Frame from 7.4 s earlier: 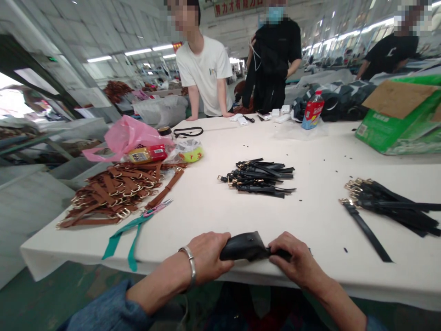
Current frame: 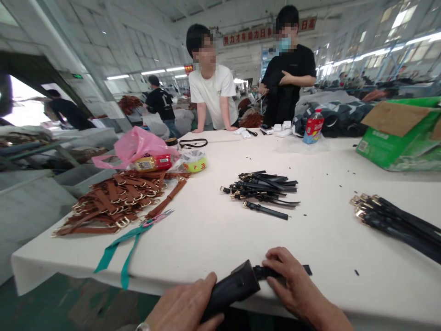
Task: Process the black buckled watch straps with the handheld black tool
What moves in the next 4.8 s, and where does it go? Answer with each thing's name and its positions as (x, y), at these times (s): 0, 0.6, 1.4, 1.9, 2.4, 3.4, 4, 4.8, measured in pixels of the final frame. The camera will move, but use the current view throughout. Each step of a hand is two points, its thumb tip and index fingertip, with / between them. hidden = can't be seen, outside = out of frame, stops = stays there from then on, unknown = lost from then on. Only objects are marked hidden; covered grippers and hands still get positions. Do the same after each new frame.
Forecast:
black handheld electric trimmer: hidden (231, 279) (241, 266) (225, 269) (243, 267) (217, 280) (220, 281) (235, 273)
black buckled strap: (279, 271) (278, 270) (278, 270) (282, 268) (287, 267) (286, 267) (288, 269) (289, 270)
right hand: (274, 281)/(261, 269) (274, 280)/(263, 270) (275, 277)/(264, 270) (282, 273)/(271, 272) (280, 271)/(271, 264) (270, 266)/(265, 269) (258, 271)/(263, 270) (276, 275)/(266, 267)

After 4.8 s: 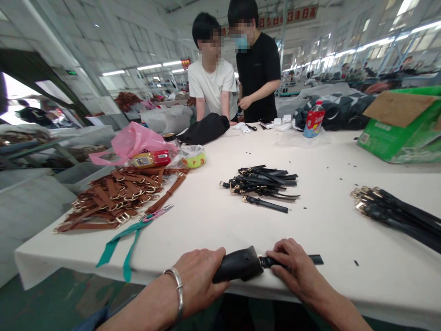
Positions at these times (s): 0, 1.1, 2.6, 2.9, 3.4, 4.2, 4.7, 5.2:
black handheld electric trimmer: (236, 265) (248, 258) (256, 259) (270, 258) (271, 258) (248, 255) (239, 254) (241, 241)
left hand: (227, 282)/(223, 269) (239, 276)/(236, 265) (246, 271)/(242, 258) (258, 271)/(253, 258) (258, 272)/(254, 257) (239, 268)/(235, 256) (233, 269)/(229, 260) (235, 255)/(228, 250)
right hand: (276, 266)/(266, 259) (281, 261)/(272, 261) (296, 272)/(282, 256) (297, 271)/(282, 255) (298, 270)/(282, 254) (294, 271)/(282, 256) (288, 264)/(280, 257) (288, 263)/(280, 256)

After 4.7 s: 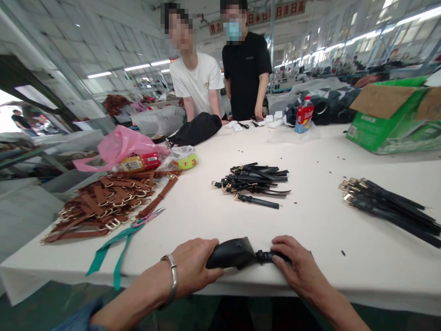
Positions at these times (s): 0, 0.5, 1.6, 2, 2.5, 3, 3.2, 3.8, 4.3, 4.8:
black handheld electric trimmer: (229, 254) (232, 241) (260, 262) (261, 265) (260, 262) (255, 259) (253, 261) (240, 250) (231, 243) (234, 268)
black buckled strap: (280, 257) (278, 258) (284, 255) (283, 254) (283, 254) (282, 256) (282, 256) (280, 257) (278, 257) (285, 267)
left hand: (222, 269)/(219, 260) (225, 255)/(219, 250) (240, 285)/(244, 267) (242, 285)/(244, 270) (244, 279)/(244, 266) (241, 278)/(242, 265) (240, 278)/(240, 265) (231, 268)/(226, 255) (224, 258)/(218, 251) (219, 292)/(217, 278)
right hand: (279, 259)/(271, 253) (279, 259)/(271, 253) (284, 254)/(270, 251) (283, 253)/(270, 252) (284, 253)/(271, 251) (284, 255)/(271, 253) (283, 255)/(270, 252) (285, 256)/(271, 252) (280, 260)/(272, 255) (283, 271)/(276, 275)

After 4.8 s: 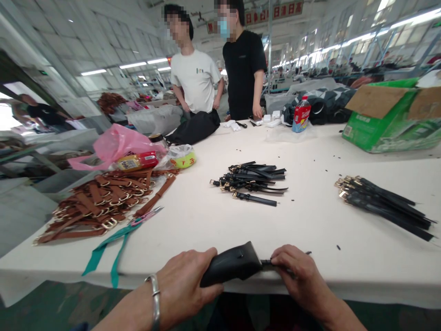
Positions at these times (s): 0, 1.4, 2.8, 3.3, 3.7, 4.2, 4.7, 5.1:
black handheld electric trimmer: (232, 264) (244, 276) hidden hidden hidden (221, 249) (245, 239) (238, 243)
black buckled strap: (281, 262) (285, 267) (374, 201) hidden hidden hidden hidden hidden
black buckled strap: (255, 200) (255, 200) (255, 200) (252, 199) (263, 227) (275, 244) stops
left hand: (217, 287)/(215, 273) (231, 291)/(228, 276) unknown
right hand: (279, 266)/(273, 269) (285, 272)/(286, 277) (372, 190)/(366, 190) (250, 202)/(248, 196) (255, 229)/(248, 226) (269, 249)/(260, 241) (277, 249)/(269, 244) (279, 249)/(271, 244)

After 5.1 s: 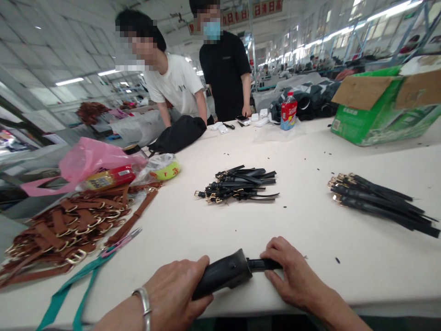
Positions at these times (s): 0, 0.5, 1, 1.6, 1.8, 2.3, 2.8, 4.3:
black handheld electric trimmer: (224, 273) (228, 273) (229, 269) (220, 261) (223, 273) (219, 260) (232, 261) (217, 303)
black buckled strap: (273, 263) (274, 264) (273, 264) (272, 263) (272, 263) (272, 263) (272, 261) (276, 272)
left hand: (208, 294)/(209, 275) (214, 296)/(215, 275) (217, 290)/(216, 274) (208, 284)/(206, 271) (210, 293)/(209, 278) (209, 283)/(205, 272) (221, 284)/(216, 271) outside/(203, 309)
right hand: (273, 273)/(264, 267) (275, 272)/(265, 266) (277, 273)/(265, 264) (278, 274)/(265, 264) (278, 273)/(264, 264) (268, 267)/(262, 266) (267, 268)/(262, 268) (264, 287)/(261, 295)

